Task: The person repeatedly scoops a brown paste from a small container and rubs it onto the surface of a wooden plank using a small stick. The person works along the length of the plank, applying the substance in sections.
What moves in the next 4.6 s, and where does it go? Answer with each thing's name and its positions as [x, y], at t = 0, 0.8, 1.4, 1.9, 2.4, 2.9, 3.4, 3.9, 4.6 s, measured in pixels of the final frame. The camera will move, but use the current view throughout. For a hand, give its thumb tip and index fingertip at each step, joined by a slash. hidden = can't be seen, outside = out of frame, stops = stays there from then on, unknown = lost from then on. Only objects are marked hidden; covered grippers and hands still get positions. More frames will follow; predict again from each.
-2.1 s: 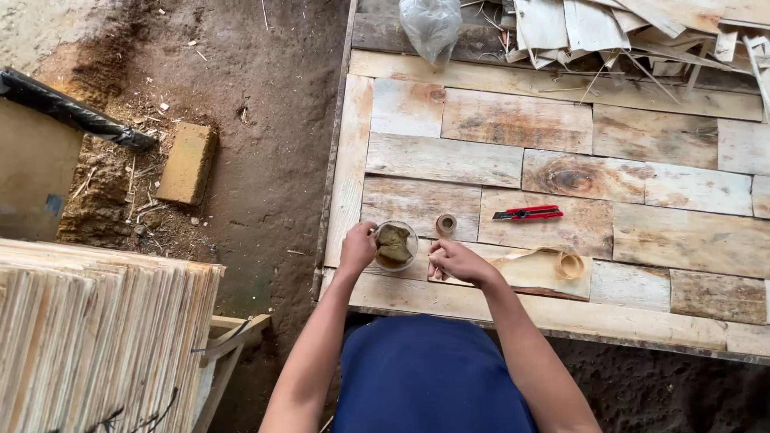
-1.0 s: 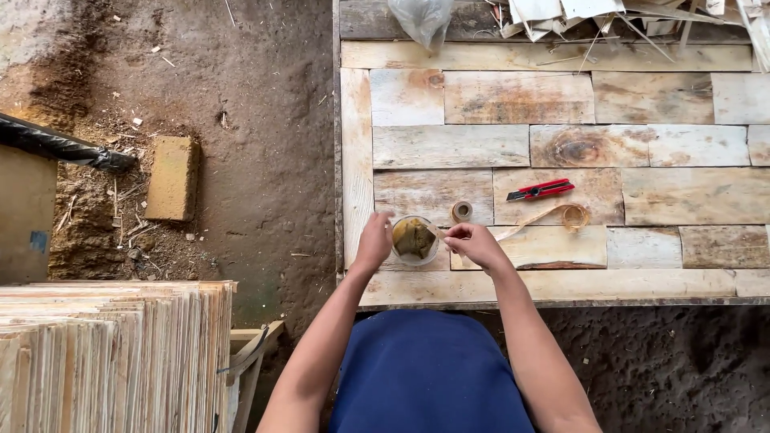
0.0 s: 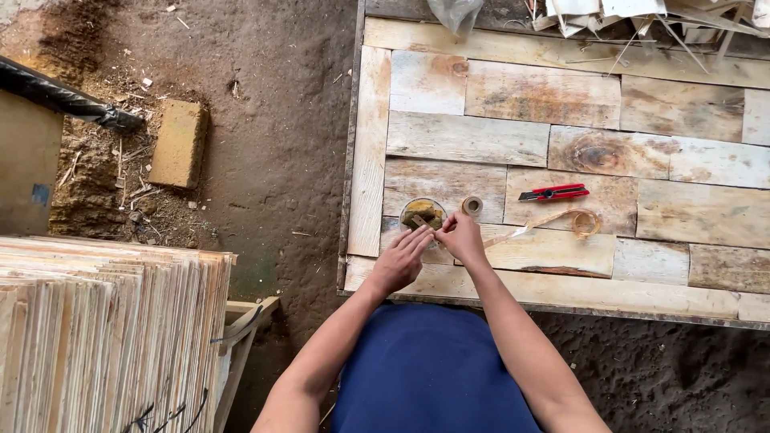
long strip of brown paper tape: [539, 221] [532, 227] [532, 226] [533, 230] [535, 232] [531, 227] [532, 226] [537, 227] [512, 252]
left hand: [416, 258]/[435, 234] [423, 267]/[440, 230] [427, 254]/[434, 213] [428, 254]/[437, 215] [434, 259]/[429, 227] [442, 264]/[449, 227] [435, 257]/[443, 217] [434, 253]/[448, 217] [439, 246]/[446, 238]
right hand: [436, 235]/[442, 230] [442, 236]/[436, 237] [439, 234]/[436, 238] [449, 243]/[449, 243] [445, 240]/[441, 237] [446, 235]/[443, 235] [445, 235]/[441, 234] [478, 241]/[474, 240] [491, 224]/[488, 226]

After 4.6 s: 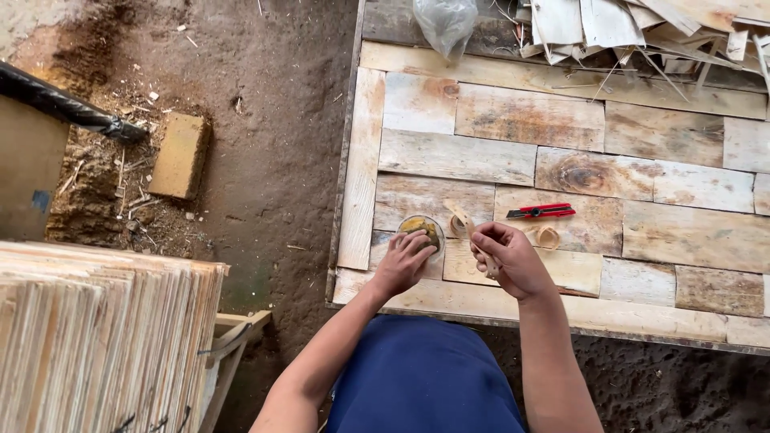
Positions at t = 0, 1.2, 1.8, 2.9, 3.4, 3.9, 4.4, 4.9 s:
long strip of brown paper tape: [493, 265] [460, 173] [352, 219] [369, 118] [369, 115] [366, 113] [361, 114] [359, 119]
left hand: [427, 259]/[433, 251] [358, 224]/[375, 244] [291, 285]/[290, 283] [360, 92]/[369, 84] [368, 86]/[374, 62] [365, 81]/[376, 57] [375, 83]/[384, 50] [375, 86]/[387, 61]
right hand: [473, 236]/[471, 238] outside [392, 107]/[396, 105] [386, 82]/[389, 82] [381, 86]/[385, 86] [380, 80]/[384, 83] stops

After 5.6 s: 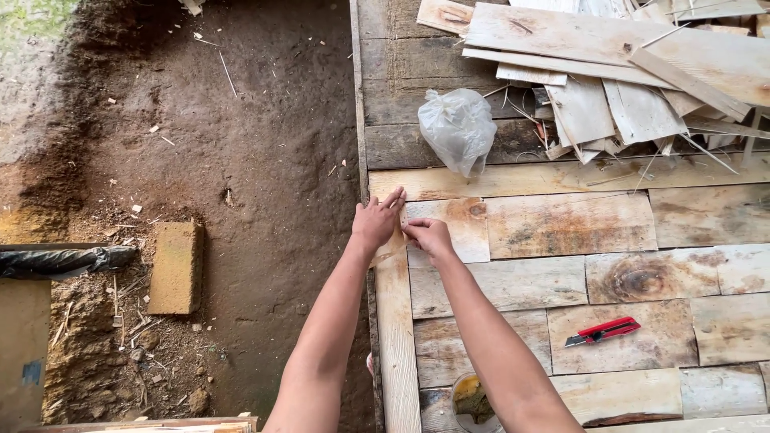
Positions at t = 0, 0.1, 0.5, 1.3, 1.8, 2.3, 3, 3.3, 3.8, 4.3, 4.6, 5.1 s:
long strip of brown paper tape: [380, 259] [381, 260] [395, 284] [402, 304] [405, 335] [409, 326] [410, 312] stops
yellow-brown sponge: [474, 398] [474, 398] [474, 398] [474, 398] [474, 398] [474, 398] [474, 398] [474, 396] [464, 373] [467, 377] [469, 378] [467, 385]
left hand: [391, 215]/[404, 195] [389, 216]/[404, 195] [385, 222]/[404, 196] [400, 366]/[414, 358] [403, 428]/[417, 421] outside outside outside outside [388, 403]/[393, 397] [395, 396]/[400, 389] [394, 372]/[399, 365]
right hand: [402, 231]/[406, 224] [402, 234]/[406, 230] [402, 272]/[401, 273] [408, 422]/[405, 415] outside outside outside [489, 429]/[480, 413] [469, 388]/[462, 376] [469, 390]/[461, 376] [455, 398]/[460, 385] [469, 392]/[466, 383]

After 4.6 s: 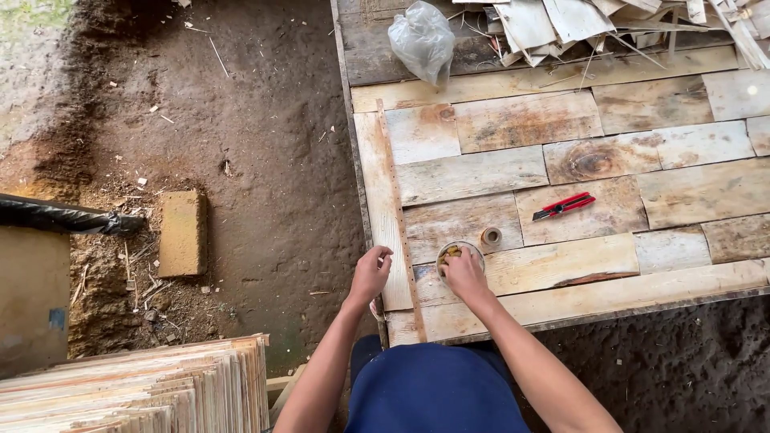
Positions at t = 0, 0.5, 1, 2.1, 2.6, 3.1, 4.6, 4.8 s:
left hand: [388, 258]/[391, 254] [386, 240]/[389, 236] [384, 217]/[388, 215] [387, 151]/[379, 143] [390, 149]/[379, 138] [393, 151]/[381, 140] [394, 155]/[382, 144] [396, 161]/[383, 150]
right hand: [442, 269]/[445, 261] [453, 262]/[450, 256] [451, 260]/[449, 256] [411, 135]/[404, 137] [388, 111]/[394, 111] [381, 116]/[391, 113] [390, 132]/[392, 138] [399, 130]/[402, 141]

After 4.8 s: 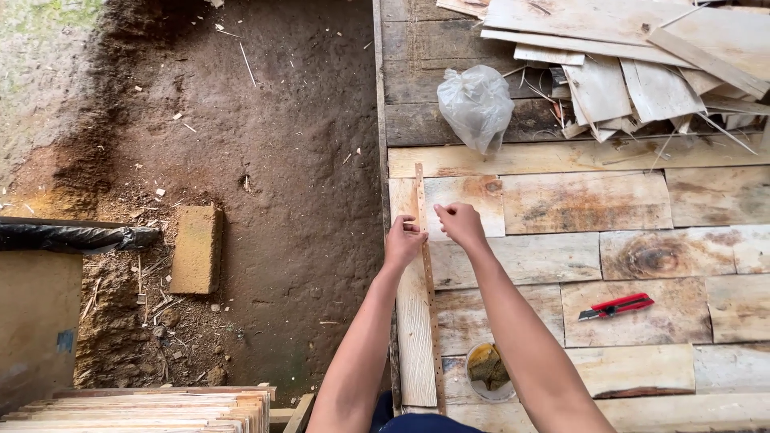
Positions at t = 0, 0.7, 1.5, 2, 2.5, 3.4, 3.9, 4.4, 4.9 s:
left hand: [427, 237]/[414, 220] [427, 262]/[415, 243] [423, 267]/[412, 249] [423, 266]/[412, 249] [424, 269]/[412, 250] stops
right hand: [435, 211]/[437, 219] [481, 375]/[487, 351] [474, 367]/[476, 350] [487, 367]/[477, 351] [490, 361]/[478, 345] [442, 217]/[439, 219] [414, 186]/[421, 184] [416, 190]/[419, 193] [419, 204]/[423, 205]

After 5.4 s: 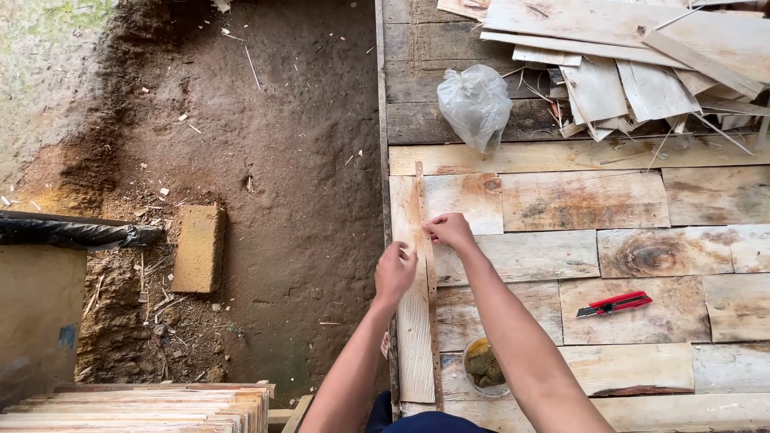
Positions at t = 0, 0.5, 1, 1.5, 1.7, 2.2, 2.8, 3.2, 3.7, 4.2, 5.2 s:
left hand: [415, 253]/[407, 250] [405, 204]/[417, 181] [404, 198]/[418, 177] [403, 197]/[419, 186] [402, 199]/[418, 189] [405, 206]/[419, 195] [408, 213]/[419, 201] [416, 227]/[419, 198] [420, 228]/[421, 197] [418, 226]/[420, 197] [425, 413]/[424, 365]
right hand: [424, 230]/[428, 226] [424, 236]/[428, 230] [424, 241]/[425, 234] [424, 241]/[425, 234] [424, 241]/[425, 235] [424, 241]/[425, 235] [425, 240]/[429, 235] [424, 243]/[428, 237] [431, 243]/[433, 236] [428, 251]/[433, 245] [448, 408]/[448, 402]

